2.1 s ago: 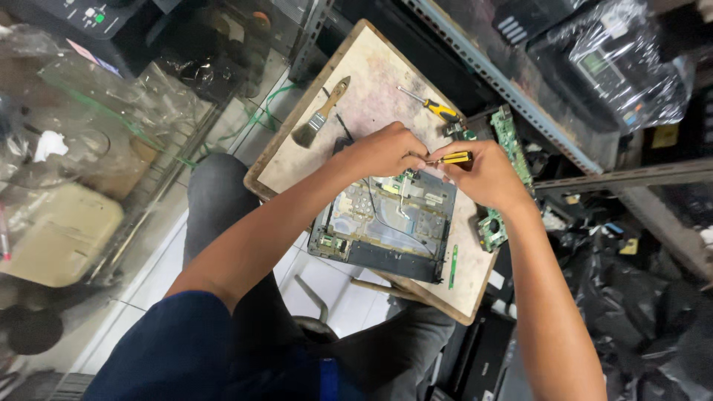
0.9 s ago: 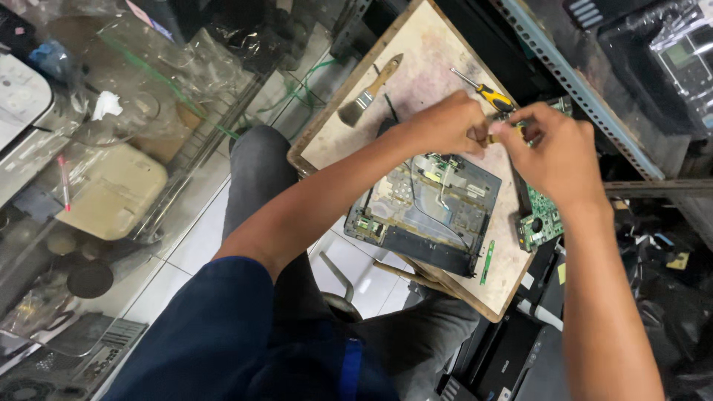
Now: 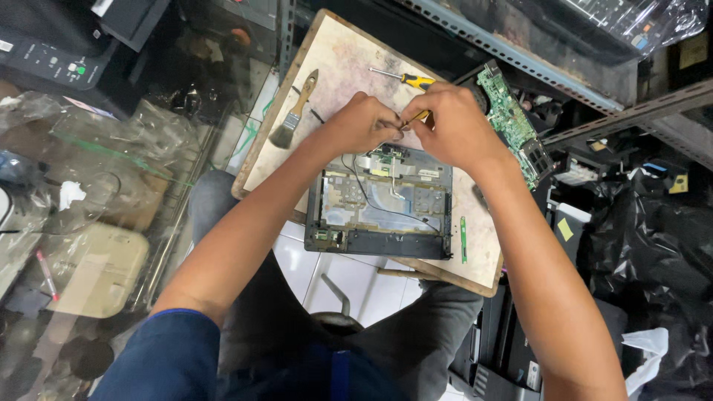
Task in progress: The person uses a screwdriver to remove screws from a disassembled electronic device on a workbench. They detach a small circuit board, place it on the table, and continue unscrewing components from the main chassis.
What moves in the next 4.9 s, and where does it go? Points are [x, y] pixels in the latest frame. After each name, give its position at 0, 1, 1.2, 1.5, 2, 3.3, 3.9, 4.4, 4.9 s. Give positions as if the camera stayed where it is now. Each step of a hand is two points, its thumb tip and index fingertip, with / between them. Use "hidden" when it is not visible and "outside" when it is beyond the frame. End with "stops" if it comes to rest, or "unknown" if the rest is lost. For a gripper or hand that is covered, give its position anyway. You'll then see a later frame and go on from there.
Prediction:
long screwdriver with yellow, black-striped handle: [413, 120] [400, 120] [408, 113] [407, 116] [410, 124] [384, 119] [340, 89] [313, 83] [322, 96]
left hand: [396, 138]/[402, 134] [399, 144]/[398, 136] [397, 139]/[395, 131] [389, 146]/[393, 141] [390, 149]/[393, 142] [379, 150]/[375, 139] [372, 130]/[362, 123] [347, 128]/[340, 128] [349, 134]/[342, 128]
right hand: [411, 123]/[403, 122] [405, 119]/[407, 117] [403, 115]/[411, 116] [405, 118]/[406, 117] [405, 127]/[405, 117] [377, 130]/[388, 112] [372, 150]/[369, 143] [379, 154]/[377, 151] [370, 157]/[373, 154]

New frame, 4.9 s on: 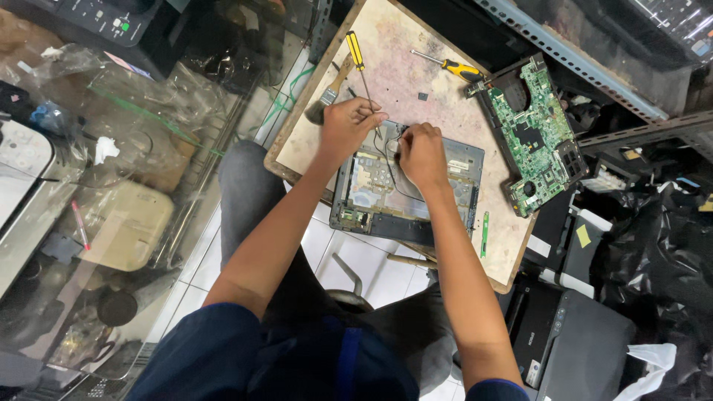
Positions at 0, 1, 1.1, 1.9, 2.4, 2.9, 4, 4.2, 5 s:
long screwdriver with yellow, black-striped handle: [362, 72] [360, 68] [362, 64] [498, 124] [498, 121] [499, 118] [490, 123] [490, 121] [493, 118]
left hand: [384, 114]/[379, 107] [378, 117]/[379, 106] [383, 110]/[383, 102] [453, 150]/[459, 138] [452, 147]/[457, 138] [450, 147]/[455, 137] [462, 151]/[460, 143] [470, 139]/[471, 139] [475, 134]/[461, 136]
right hand: [401, 140]/[404, 138] [445, 111]/[441, 103] [460, 132]/[454, 125] [494, 117]/[488, 126] [495, 113]/[490, 122] [495, 109]/[492, 119] [501, 115]/[492, 120] [495, 122]/[489, 102] [490, 119]/[494, 107]

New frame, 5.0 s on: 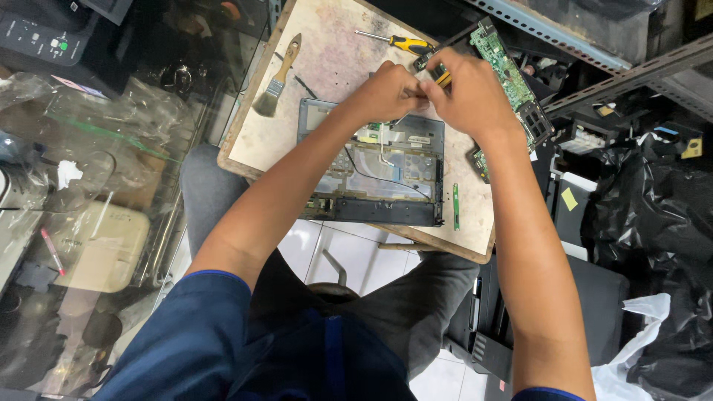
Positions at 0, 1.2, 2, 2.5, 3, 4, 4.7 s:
long screwdriver with yellow, black-striped handle: [435, 85] [322, 49] [330, 62] [253, 28] [332, 69] [420, 133] [415, 133]
left hand: [424, 105]/[410, 108] [344, 64]/[336, 66] [352, 74]/[347, 75] [285, 43]/[277, 45] [338, 92]/[337, 88] [341, 118]/[352, 102] [358, 126]/[359, 111]
right hand: [427, 84]/[430, 71] [396, 133]/[394, 131] [377, 130]/[383, 121] [349, 83]/[346, 78] [370, 64]/[362, 57] [403, 121]/[401, 127] [402, 128]/[399, 129]

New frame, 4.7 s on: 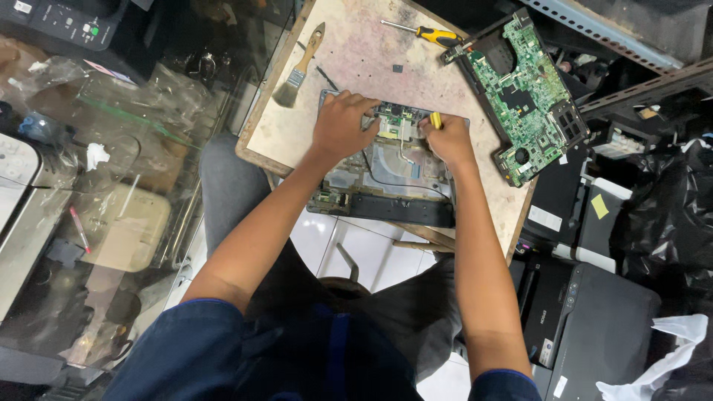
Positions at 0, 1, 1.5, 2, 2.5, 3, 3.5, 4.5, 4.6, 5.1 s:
long screwdriver with yellow, black-striped handle: [438, 129] [486, 95] [489, 94] [487, 88] [487, 83] [459, 79] [470, 77] [471, 77] [475, 78] [469, 83]
left hand: [379, 120]/[381, 105] [419, 114]/[436, 103] [413, 115]/[431, 112] [415, 118]/[435, 112] [415, 115]/[434, 110] [439, 88]/[439, 101] [453, 102]/[443, 96] [455, 93]/[464, 93] [457, 104]/[452, 93] [456, 105]/[454, 94]
right hand: [425, 123]/[422, 124] [489, 87]/[486, 91] [493, 84]/[490, 87] [487, 77]/[486, 88] [484, 71]/[484, 85] [457, 77]/[451, 77] [470, 61]/[475, 68] [468, 80]/[462, 51] [471, 68]/[469, 77] [475, 87]/[469, 75]

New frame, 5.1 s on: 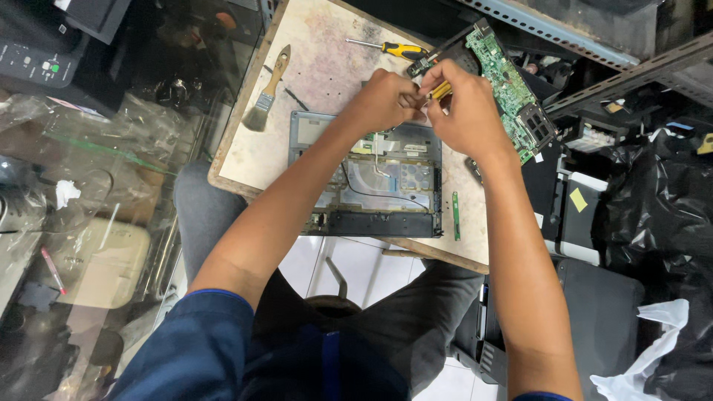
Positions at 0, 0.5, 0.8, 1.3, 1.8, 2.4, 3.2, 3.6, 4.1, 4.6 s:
long screwdriver with yellow, black-striped handle: [430, 98] [403, 72] [351, 50] [328, 81] [315, 75] [303, 73] [391, 63] [382, 77] stops
left hand: [422, 119]/[419, 109] [415, 99]/[409, 93] [376, 83]/[372, 77] [343, 106]/[342, 97] [332, 99]/[334, 90] [319, 91]/[321, 86] [360, 103]/[364, 92] [353, 120]/[355, 111] stops
right hand: [435, 103]/[428, 92] [438, 105]/[430, 92] [397, 136]/[394, 131] [391, 132]/[394, 131] [388, 138]/[396, 135] [360, 90]/[361, 89] [385, 54]/[385, 64] [378, 67]/[386, 75] stops

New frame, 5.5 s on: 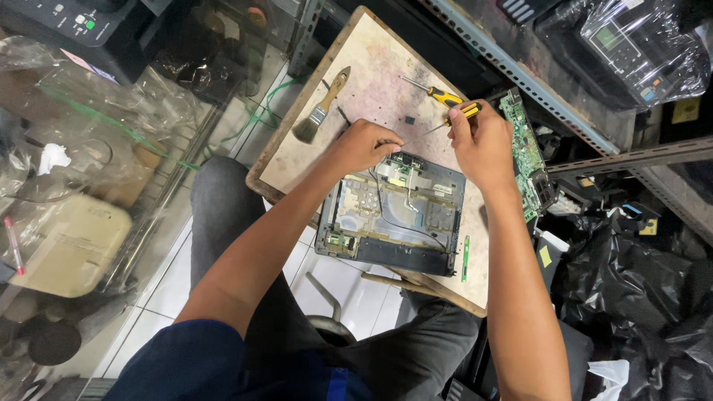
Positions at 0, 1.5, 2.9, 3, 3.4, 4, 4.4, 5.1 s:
long screwdriver with yellow, black-striped handle: [455, 119] [448, 111] [414, 71] [413, 73] [412, 62] [407, 64] [393, 50] [377, 147]
left hand: [398, 146]/[404, 145] [420, 134]/[417, 125] [431, 86]/[408, 88] [430, 85]/[407, 86] [425, 76]/[406, 70] [419, 76]/[399, 73] [409, 59]/[383, 64] [369, 149]/[371, 149]
right hand: [456, 110]/[453, 114] [447, 101]/[452, 108] [400, 150]/[403, 140] [397, 147]/[403, 132] [389, 119]/[388, 124] [387, 114]/[385, 110] [415, 123]/[407, 113] [423, 173]/[428, 159]

